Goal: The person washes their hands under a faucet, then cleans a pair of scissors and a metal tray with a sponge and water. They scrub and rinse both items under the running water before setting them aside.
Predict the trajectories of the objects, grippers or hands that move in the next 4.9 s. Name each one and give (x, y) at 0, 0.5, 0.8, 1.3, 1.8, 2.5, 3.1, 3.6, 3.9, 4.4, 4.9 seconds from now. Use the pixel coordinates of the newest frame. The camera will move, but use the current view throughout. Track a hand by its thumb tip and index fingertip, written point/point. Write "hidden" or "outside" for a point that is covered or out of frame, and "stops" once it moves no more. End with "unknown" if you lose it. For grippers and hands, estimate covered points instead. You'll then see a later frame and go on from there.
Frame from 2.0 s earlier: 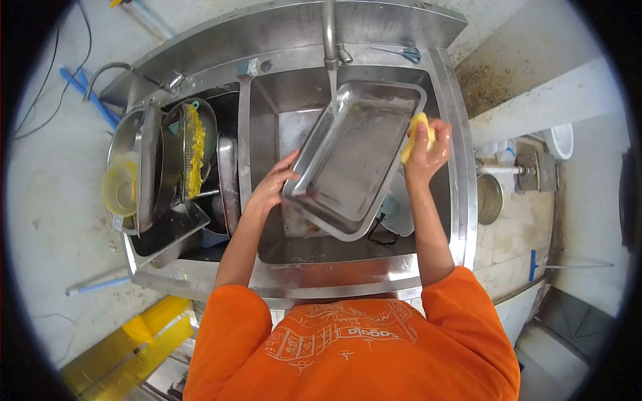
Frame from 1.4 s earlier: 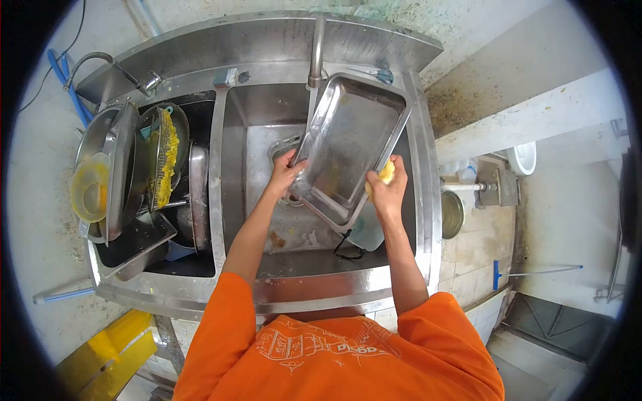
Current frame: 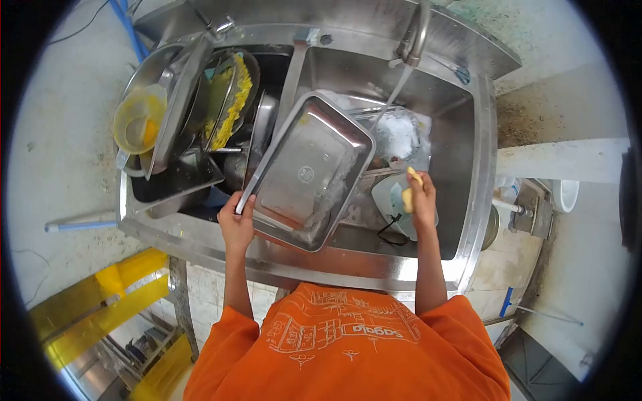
rectangular metal tray: (307, 172) (293, 243) (303, 261) (297, 270) (295, 271) (296, 266) (305, 254) (305, 254) (303, 256) (310, 251) (310, 247)
yellow sponge: (410, 189) (393, 200) (413, 205) (313, 275) (263, 286) (273, 257) (280, 240) (290, 197) (291, 197) (278, 233) (281, 218)
left hand: (252, 196)/(250, 195) (242, 250)/(243, 250) (249, 281)/(251, 269) (250, 290)/(246, 285) (246, 284)/(248, 279) (252, 282)/(254, 275) (269, 250)/(258, 247) stops
right hand: (409, 176)/(410, 177) (395, 183)/(394, 181) (408, 187)/(409, 182) (311, 257)/(314, 247) (265, 278)/(262, 272) (271, 247)/(275, 240) (287, 231)/(285, 224) (301, 192)/(296, 187) (304, 193)/(299, 189) (283, 216)/(284, 211) (287, 204)/(285, 197)

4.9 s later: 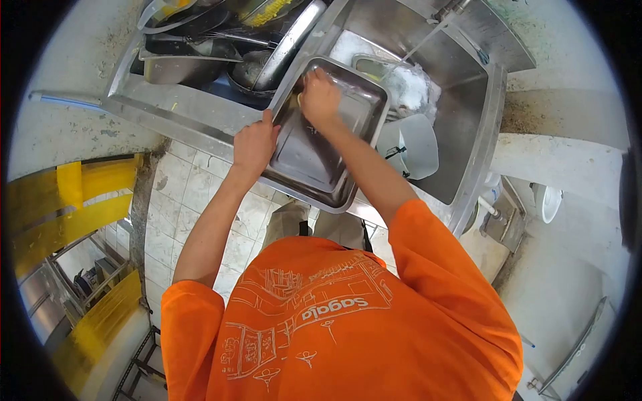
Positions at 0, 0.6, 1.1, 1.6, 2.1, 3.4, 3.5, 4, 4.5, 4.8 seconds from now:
rectangular metal tray: (323, 135) (340, 123) (426, 73) (456, 71) (459, 60) (432, 75) (430, 72) (436, 70) (442, 74) (441, 74)
yellow sponge: (302, 96) (341, 76) (439, 148) (441, 129) (441, 129) hidden hidden hidden hidden hidden
left hand: (278, 127)/(268, 121) (296, 111)/(286, 106) (395, 69)/(388, 65) (426, 65)/(421, 60) (432, 53)/(431, 51) (404, 55)/(401, 58) (402, 53)/(399, 56) (412, 53)/(411, 51) (419, 56)/(417, 56) (419, 57)/(414, 56)
right hand: (309, 88)/(310, 82) (342, 64)/(346, 56) (443, 141)/(441, 139) (469, 110)/(468, 107) (471, 101)/(472, 94) (454, 114)/(454, 108) (451, 112)/(455, 103) (453, 113)/(458, 103) (457, 118)/(462, 108) (457, 118)/(462, 108)

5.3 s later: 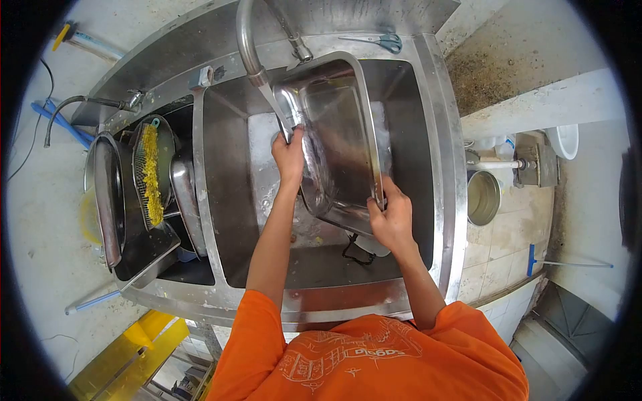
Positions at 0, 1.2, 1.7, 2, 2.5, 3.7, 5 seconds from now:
rectangular metal tray: (331, 142) (331, 143) (326, 144) (329, 142) (335, 142) (333, 140) (315, 174)
left hand: (301, 130)/(299, 130) (297, 130)/(295, 135) (295, 129)/(295, 138) (295, 134)/(295, 135) (292, 136)/(295, 134) (295, 136)/(296, 136) (259, 190)/(262, 176)
right hand: (375, 202)/(378, 177) (371, 200)/(375, 176) (367, 199)/(373, 174) (370, 198)/(377, 173) (377, 197)/(382, 172) (374, 197)/(379, 174) (362, 221)/(363, 210)

